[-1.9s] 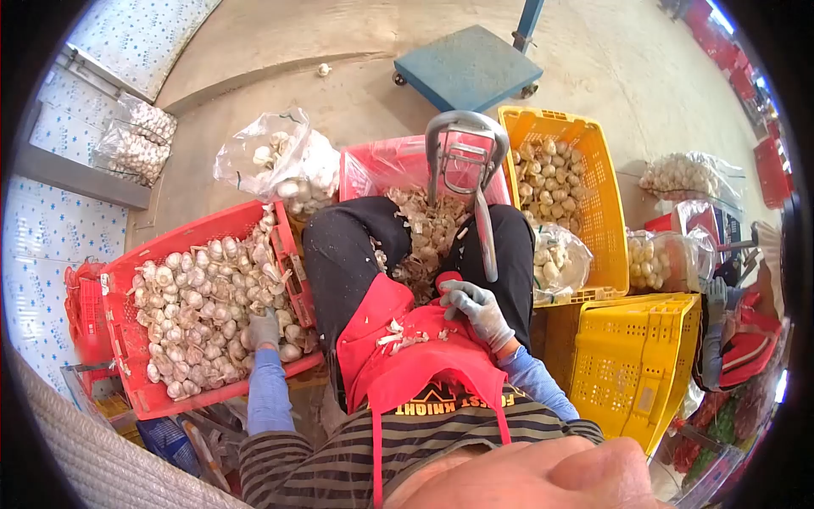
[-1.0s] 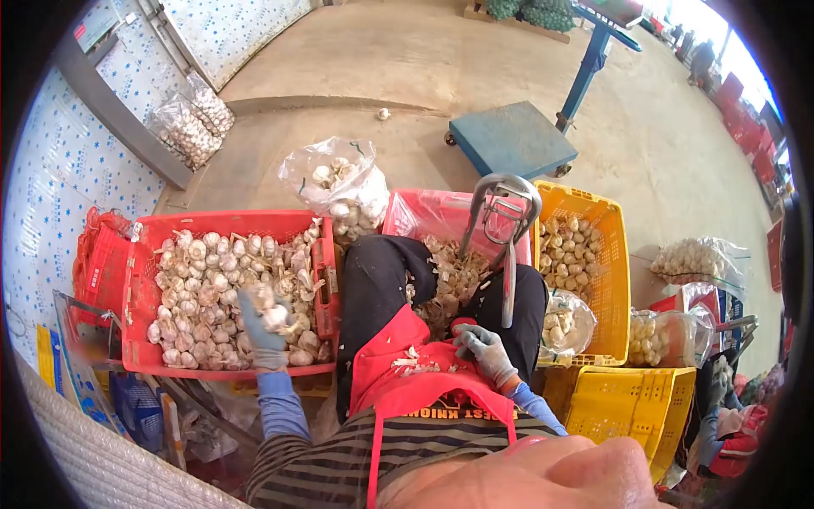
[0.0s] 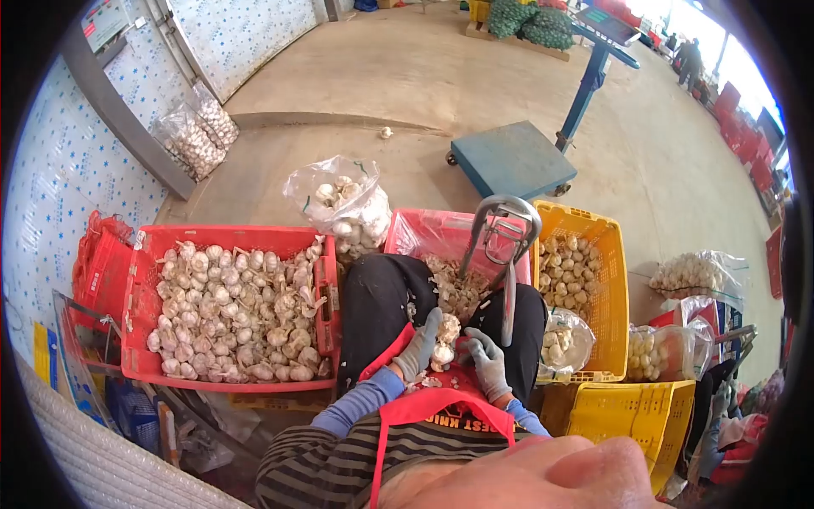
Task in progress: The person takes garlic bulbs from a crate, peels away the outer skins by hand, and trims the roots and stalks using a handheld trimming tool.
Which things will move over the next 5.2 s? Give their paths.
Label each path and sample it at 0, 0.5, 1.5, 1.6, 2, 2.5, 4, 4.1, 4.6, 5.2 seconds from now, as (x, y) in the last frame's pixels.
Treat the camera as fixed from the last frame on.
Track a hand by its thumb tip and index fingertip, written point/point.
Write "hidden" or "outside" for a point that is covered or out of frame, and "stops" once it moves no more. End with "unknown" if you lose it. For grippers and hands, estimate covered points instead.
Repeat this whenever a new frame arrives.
garlic bulb: (448, 328) (455, 326) (462, 303) (456, 295) (463, 278) (486, 302) (473, 298) (471, 306) (449, 300) (458, 312)
garlic bulb: (441, 355) (442, 353) (447, 331) (443, 325) (454, 307) (447, 332) (448, 324) (450, 326) (435, 330) (443, 345)
left hand: (435, 308)/(456, 328) (446, 315)/(454, 332) (464, 307)/(465, 288) (459, 301)/(456, 278) (470, 281)/(469, 267) (465, 299)/(473, 308) (460, 273)/(482, 295) (470, 297)/(483, 308) (441, 284)/(457, 305) (442, 291)/(462, 323)
right hand: (473, 340)/(467, 332) (449, 334)/(460, 309) (490, 299)/(483, 290) (500, 298)/(500, 282) (501, 295)/(522, 268) (485, 307)/(490, 290) (479, 311)/(492, 276) (476, 314)/(475, 292) (497, 323)/(492, 303) (462, 324)/(463, 292)

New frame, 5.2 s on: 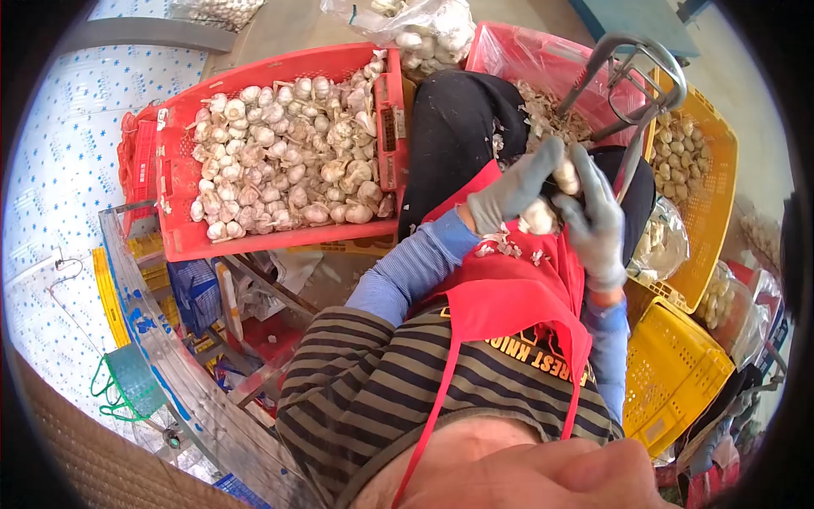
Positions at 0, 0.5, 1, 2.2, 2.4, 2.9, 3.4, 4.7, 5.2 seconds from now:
garlic bulb: (566, 174) (584, 168) (606, 128) (610, 118) (610, 116) (618, 122) (612, 145) hidden hidden
garlic bulb: (537, 216) (556, 210) (581, 163) (598, 158) (594, 154) (591, 143) (581, 167) (591, 159) (581, 136)
metal lever trimming tool: (642, 123) (642, 123) (653, 113) (655, 107) (637, 126) (650, 116) (641, 132) (645, 120) (645, 120)
left hand: (550, 139)/(566, 190) (595, 189)/(595, 139) (613, 138)/(612, 114) (621, 137)/(612, 109) (627, 139)/(610, 101) (613, 100)/(620, 122) (612, 133)/(616, 129) (580, 186)/(587, 127) (593, 159)/(589, 117)
right hand: (567, 192)/(578, 149) (607, 177)/(599, 156) (630, 178)/(632, 155) (634, 175)/(620, 172) (623, 163)/(615, 157) (638, 178)/(618, 177) (635, 190)/(651, 162) (604, 165)/(589, 159) (608, 181)/(601, 177)

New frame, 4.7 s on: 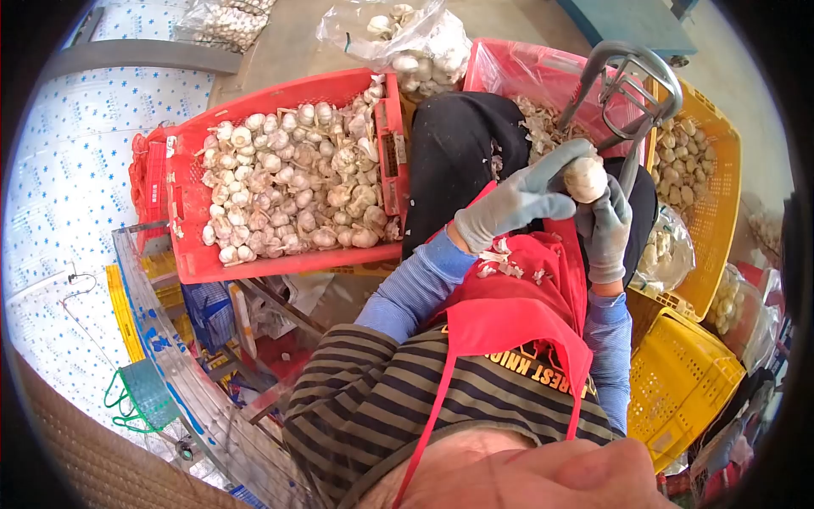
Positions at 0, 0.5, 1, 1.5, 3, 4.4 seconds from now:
garlic bulb: (585, 179) (574, 157) (602, 138) (611, 138) (577, 198) (585, 140)
metal lever trimming tool: (639, 136) (639, 136) (651, 119) (656, 113) (639, 140) (650, 122)
left hand: (572, 210)/(579, 148) (585, 181)/(582, 136) (614, 156)/(613, 130) (599, 120)/(616, 134) (576, 207)/(575, 185) (600, 175)/(581, 117)
right hand: (599, 184)/(584, 178) (603, 201)/(597, 195) (631, 179)/(621, 172) (638, 177)/(623, 180) (594, 203)/(594, 192) (646, 193)/(617, 184)

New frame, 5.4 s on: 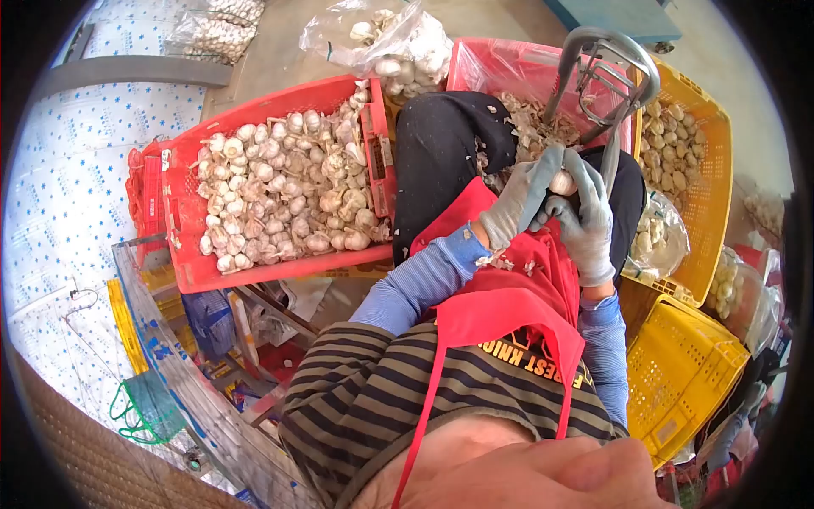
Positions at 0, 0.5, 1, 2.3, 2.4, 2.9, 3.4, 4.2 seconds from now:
garlic bulb: (562, 181) (566, 198) (563, 197) hidden hidden hidden hidden hidden
left hand: (553, 146)/(566, 188) (556, 219)/(560, 163) (549, 201)/(560, 190) (264, 301)/(255, 297) (262, 303)/(258, 300) (209, 301)/(207, 309) (212, 315)/(207, 313) (204, 309)/(202, 311)
right hand: (559, 201)/(571, 158) (586, 202)/(564, 206) (565, 215)/(570, 173) (570, 190)/(565, 172) (553, 186)/(547, 168) (536, 177)/(531, 162) (523, 166)/(521, 154) (542, 175)/(545, 165)

